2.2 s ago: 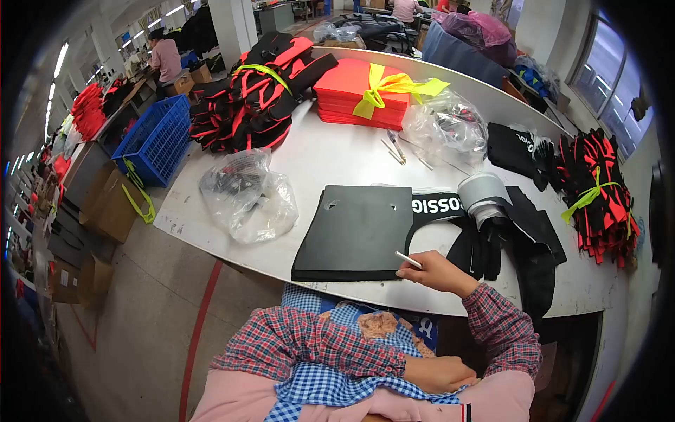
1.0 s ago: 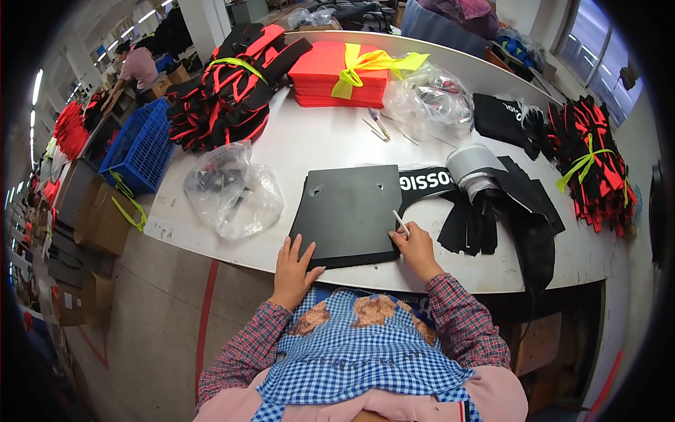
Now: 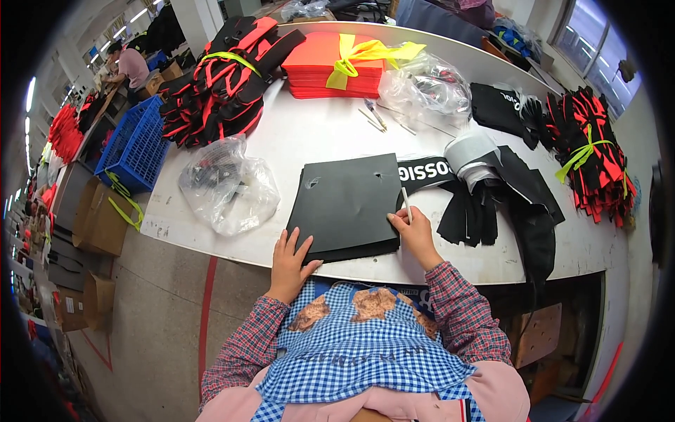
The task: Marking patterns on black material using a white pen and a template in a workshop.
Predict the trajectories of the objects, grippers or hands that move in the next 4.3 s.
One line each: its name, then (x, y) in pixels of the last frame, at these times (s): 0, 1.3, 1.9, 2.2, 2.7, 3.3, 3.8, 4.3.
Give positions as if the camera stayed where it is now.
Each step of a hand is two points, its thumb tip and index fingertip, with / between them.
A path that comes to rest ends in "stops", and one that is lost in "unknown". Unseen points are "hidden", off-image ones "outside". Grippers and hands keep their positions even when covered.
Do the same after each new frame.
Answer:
white marking pen: (407, 206) (403, 212) (402, 209) (403, 210) (402, 211) (399, 213) (421, 205) (404, 176)
left hand: (318, 263)/(310, 238) (308, 260)/(305, 239) (305, 254)/(304, 234) (306, 255)/(305, 236) (305, 257)/(305, 239) (322, 224)/(315, 203) (321, 226)/(318, 204) (325, 228)/(321, 206)
right hand: (389, 217)/(398, 217) (390, 224)/(396, 231) (388, 222)/(395, 230) (388, 225)/(396, 231) (388, 227)/(397, 232) (385, 229)/(395, 235) (409, 203)/(406, 221) (386, 175)/(387, 183)

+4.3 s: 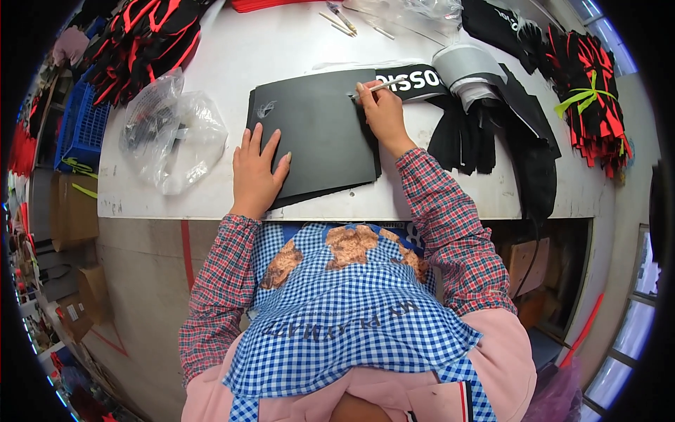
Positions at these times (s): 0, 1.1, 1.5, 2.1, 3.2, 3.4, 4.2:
white marking pen: (380, 87) (341, 79) (281, 84) (285, 84) (317, 186) (314, 182) (321, 188)
dark grey template sheet with two holes: (314, 133) (313, 132) (314, 131) (316, 130) (250, 87) (247, 88) (242, 89)
black fabric panel with white logo: (407, 81) (407, 81) (407, 81) (407, 81) (407, 81) (407, 81) (311, 133)
right hand: (357, 87)/(359, 95) (321, 80)/(320, 94) (266, 96)/(273, 100) (269, 95)/(275, 102) (329, 190)/(319, 167) (324, 188)/(319, 167) (327, 184)/(320, 168)

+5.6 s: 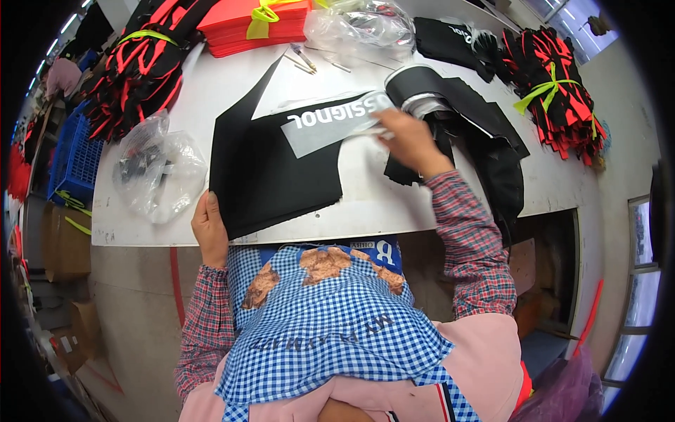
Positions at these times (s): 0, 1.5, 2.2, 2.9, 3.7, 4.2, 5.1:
white marking pen: (371, 131) (352, 151) (362, 161) (342, 171) (337, 174) (336, 176) (385, 132)
dark grey template sheet with two holes: (234, 142) (282, 160) stops
translucent paper strip: (335, 123) (410, 84) stops
left hand: (212, 195)/(215, 187) outside (385, 362)/(403, 345) (247, 225)/(242, 205) (258, 199)/(243, 175) (259, 204)/(242, 179) (268, 180)/(256, 156)
right hand: (374, 137)/(375, 117) (340, 163)/(356, 169) (347, 166)/(361, 175) (334, 180)/(350, 187) (330, 183)/(343, 187) (329, 183)/(341, 185) (360, 132)/(361, 155)

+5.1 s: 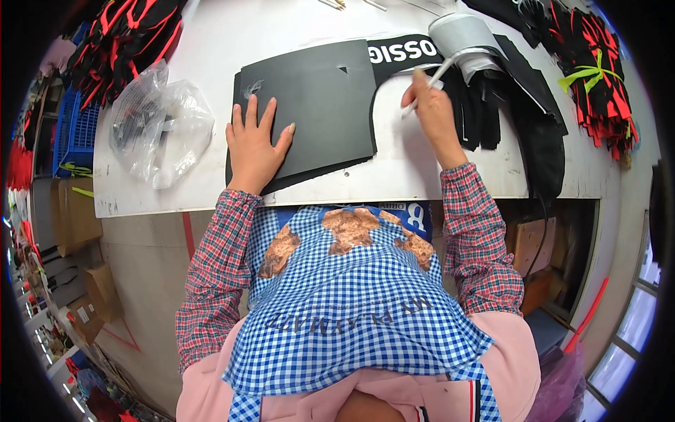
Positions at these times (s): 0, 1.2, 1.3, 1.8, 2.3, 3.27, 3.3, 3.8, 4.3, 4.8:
white marking pen: (430, 83) (369, 58) (369, 56) (278, 68) (273, 69) (403, 135) (393, 139) (313, 173) (324, 180) (321, 185)
dark grey template sheet with two holes: (307, 110) (308, 112) (307, 112) (309, 111) (305, 107) (295, 98) (294, 94) (220, 70) (212, 73) (215, 73)
black fabric panel with white logo: (392, 54) (392, 54) (392, 54) (392, 54) (392, 54) (392, 54) (392, 54) (392, 54) (297, 116) (297, 116)
right hand: (402, 79)/(400, 105) (353, 58)/(355, 64) (352, 56)/(353, 64) (262, 76)/(269, 79) (256, 76)/(264, 74) (384, 135)/(383, 133) (375, 140)/(376, 137) (320, 169)/(313, 151) (320, 166)/(318, 153) (326, 163)/(322, 157)

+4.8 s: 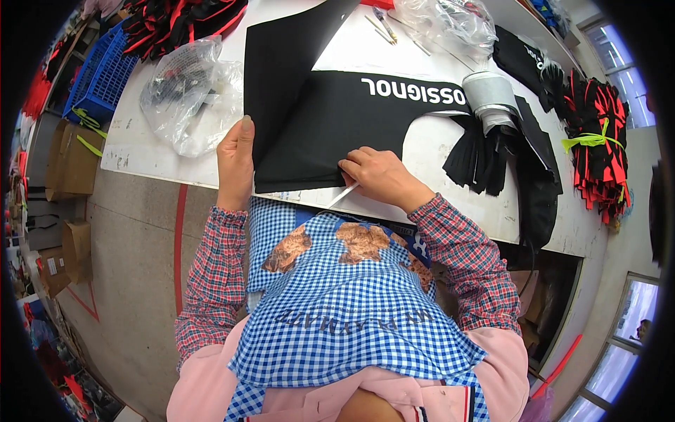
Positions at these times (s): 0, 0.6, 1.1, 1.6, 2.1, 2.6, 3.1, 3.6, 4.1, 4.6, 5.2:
white marking pen: (343, 195) (436, 73) (569, 150) (419, 95) (417, 120) (407, 126) (407, 126) (401, 133) stops
dark grey template sheet with two holes: (283, 63) (252, 69) (273, 67) (326, 74) (347, 118) (341, 119) stops
black fabric panel with white logo: (337, 128) (386, 76) (528, 128) (535, 136) stops
translucent paper strip: hidden (360, 98) (360, 98) (438, 75) (462, 74) stops
left hand: (246, 119)/(258, 140) (227, 122)/(247, 119) (241, 123)/(255, 123) (284, 133)/(286, 126) (322, 175)/(321, 152) unknown
right hand: (351, 177)/(349, 171) (433, 76)/(436, 72) (557, 149)/(564, 153) (412, 105)/(422, 91) (403, 127)/(408, 134) (394, 134)/(403, 141) (391, 133)/(401, 142) (388, 140)/(399, 152) stops

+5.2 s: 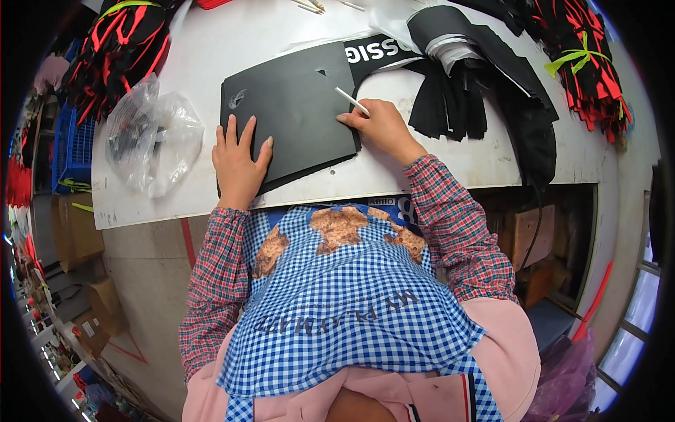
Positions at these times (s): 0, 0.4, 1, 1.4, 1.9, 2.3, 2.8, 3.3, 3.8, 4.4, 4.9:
white marking pen: (353, 101) (375, 65) (347, 55) (349, 54) (272, 67) (253, 73) (255, 73) (389, 74) (299, 173) (310, 181) (308, 153)
dark grey template sheet with two holes: (289, 111) hidden hidden hidden (290, 115) (288, 114) (289, 114) (281, 113) (242, 86) (231, 90) (227, 82)
black fabric panel with white logo: (368, 54) (368, 54) (368, 54) (368, 54) (368, 54) (368, 54) (368, 54) (368, 54) (368, 54) (292, 119) (290, 116)
right hand: (342, 116)/(357, 123) (351, 56)/(349, 74) (327, 57)/(333, 62) (332, 55)/(336, 61) (254, 76)/(260, 86) (237, 85)/(245, 87) (238, 84)/(247, 90) (366, 82)/(364, 82) (310, 172)/(302, 151) (313, 169)/(303, 155) (310, 160)/(303, 151)

